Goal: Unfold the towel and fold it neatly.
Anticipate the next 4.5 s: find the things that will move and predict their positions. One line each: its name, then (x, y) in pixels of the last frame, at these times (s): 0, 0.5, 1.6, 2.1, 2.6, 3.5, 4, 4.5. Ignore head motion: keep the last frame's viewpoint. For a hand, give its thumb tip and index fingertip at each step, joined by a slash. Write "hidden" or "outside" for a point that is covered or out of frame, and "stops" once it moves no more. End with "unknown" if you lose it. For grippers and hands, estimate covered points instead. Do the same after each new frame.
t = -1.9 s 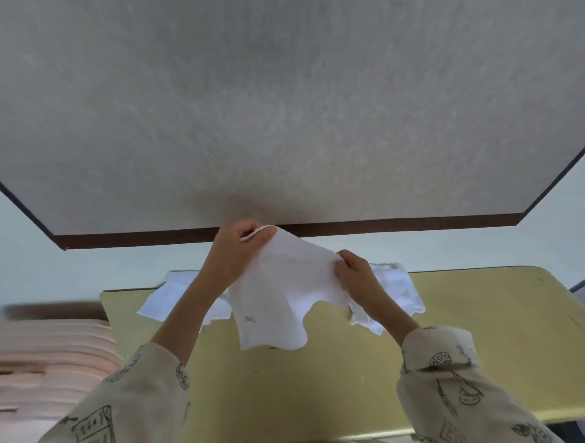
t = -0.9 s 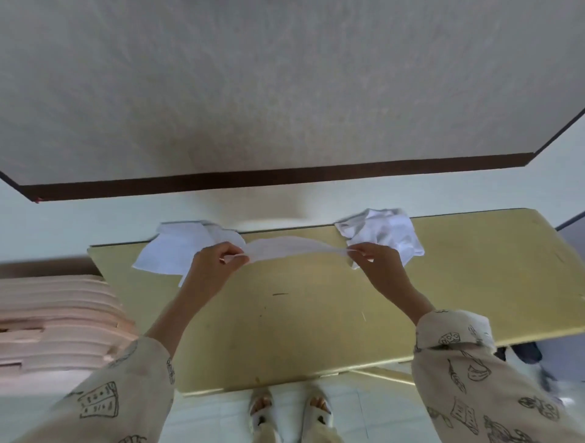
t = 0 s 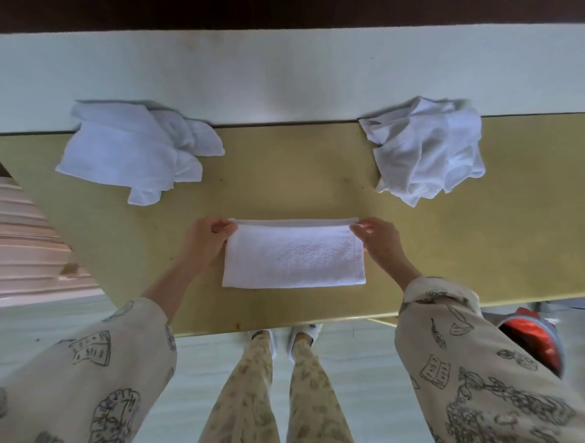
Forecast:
left hand: (234, 225)/(235, 225) (232, 218)/(232, 221) (287, 220)/(283, 219) (287, 215)/(285, 216) (284, 216)/(285, 216) (284, 209)/(284, 211) (270, 209)/(279, 214) (274, 246)/(284, 228)
right hand: (353, 224)/(354, 225) (352, 215)/(355, 218) (314, 216)/(314, 218) (312, 213)/(314, 213) (311, 212)/(314, 212) (313, 206)/(315, 208) (341, 211)/(338, 214) (317, 236)/(312, 220)

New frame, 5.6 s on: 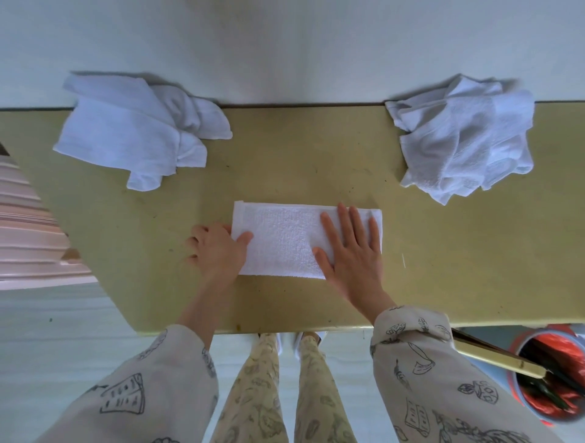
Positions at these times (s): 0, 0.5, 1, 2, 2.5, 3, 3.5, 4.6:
small white towel: (302, 240) (302, 239) (333, 241) (341, 234) (345, 241) stops
left hand: (247, 231)/(223, 230) (244, 227)/(237, 225) (294, 206)/(293, 206) (371, 238)/(375, 237) (329, 270)/(336, 250) (325, 249)/(345, 235) (337, 247)/(344, 221) (329, 244)/(304, 243)
right hand: (318, 246)/(328, 213) (318, 245)/(327, 213) (388, 229)/(373, 226) (386, 241)/(370, 238) (376, 256)/(377, 255) (384, 259)/(382, 256) (358, 239)/(363, 217) (372, 254)/(379, 243)

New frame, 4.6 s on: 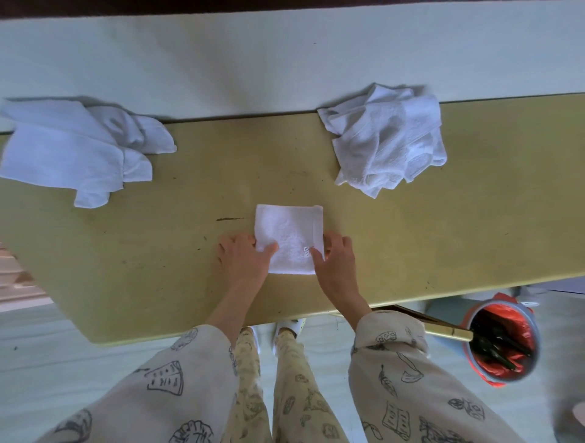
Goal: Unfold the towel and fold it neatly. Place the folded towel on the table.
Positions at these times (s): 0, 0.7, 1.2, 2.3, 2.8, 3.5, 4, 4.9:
small white towel: (290, 239) (293, 238) (203, 295) hidden hidden hidden hidden hidden
left hand: (274, 242)/(253, 244) (283, 235)/(273, 226) (188, 292)/(161, 294) unknown
right hand: (313, 248)/(320, 237) (307, 237)/(298, 246) (238, 250)/(236, 247) unknown

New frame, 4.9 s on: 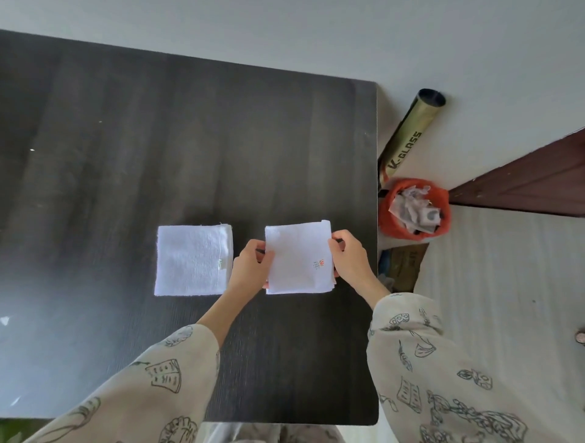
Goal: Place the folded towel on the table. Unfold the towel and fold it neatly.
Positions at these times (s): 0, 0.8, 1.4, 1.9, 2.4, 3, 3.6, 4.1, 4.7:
small white towel: (299, 258) (298, 261) (300, 266) (328, 308) hidden hidden hidden hidden hidden
left hand: (272, 249)/(266, 245) (270, 251)/(264, 245) (269, 255)/(259, 247) (423, 334)/(425, 314) outside outside outside outside outside
right hand: (330, 238)/(329, 237) (330, 244)/(330, 246) (329, 260)/(335, 258) (496, 368)/(494, 355) outside outside outside outside outside

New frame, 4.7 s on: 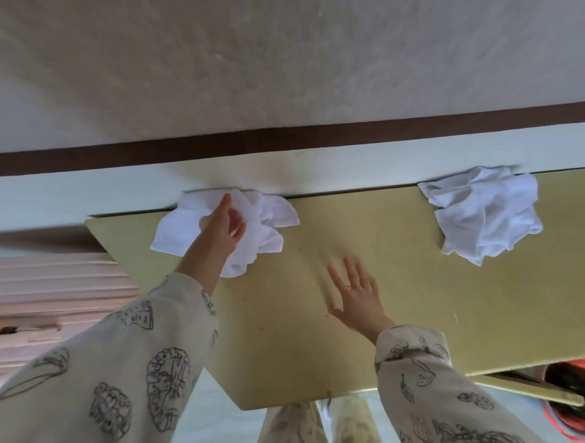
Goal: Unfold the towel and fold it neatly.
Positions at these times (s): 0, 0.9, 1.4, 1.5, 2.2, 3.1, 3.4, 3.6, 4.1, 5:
small white towel: (203, 225) (351, 295) (404, 324) (409, 302) (398, 288) (371, 293) (371, 292) (371, 292) (373, 292) (376, 293)
left hand: (235, 195)/(236, 208) (399, 271)/(392, 283) (388, 301)/(369, 303) (371, 283)/(357, 293) (331, 330)/(330, 315) (322, 267)/(318, 264) (319, 263)/(317, 265) (319, 263)/(314, 263) (320, 261)/(315, 258) (371, 258)/(370, 258)
right hand: (329, 303)/(330, 262) (399, 254)/(385, 207) (538, 261)/(522, 258) (575, 236)/(554, 236) (494, 317)/(483, 313) (431, 264)/(425, 264) (428, 262)/(428, 262) (430, 260)/(428, 261) (431, 257)/(431, 247) (391, 257)/(387, 255)

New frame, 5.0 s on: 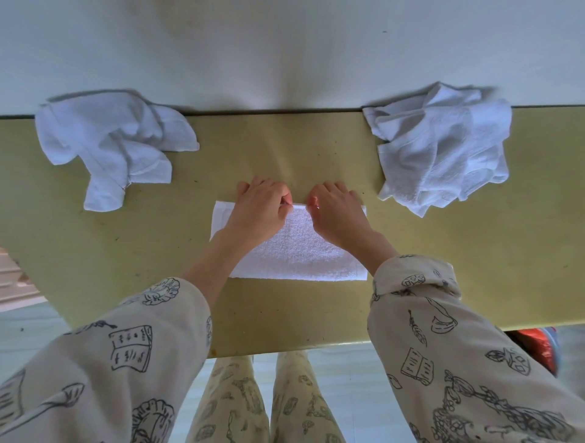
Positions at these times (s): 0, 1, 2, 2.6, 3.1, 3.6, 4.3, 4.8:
small white towel: (294, 243) (292, 242) (278, 241) (284, 240) (289, 238) (323, 236) stops
left hand: (286, 198)/(286, 199) (273, 199)/(281, 201) (234, 232)/(215, 199) (231, 220)/(222, 220) (226, 214)/(221, 206) (346, 223)/(346, 212) (358, 226)/(356, 239) (345, 234)/(357, 237)
right hand: (312, 199)/(310, 198) (316, 194)/(312, 197) (310, 236)/(319, 206) (309, 236)/(318, 206) (322, 225)/(331, 193) (375, 254)/(358, 240) (375, 249)/(357, 239) (374, 250)/(363, 246)

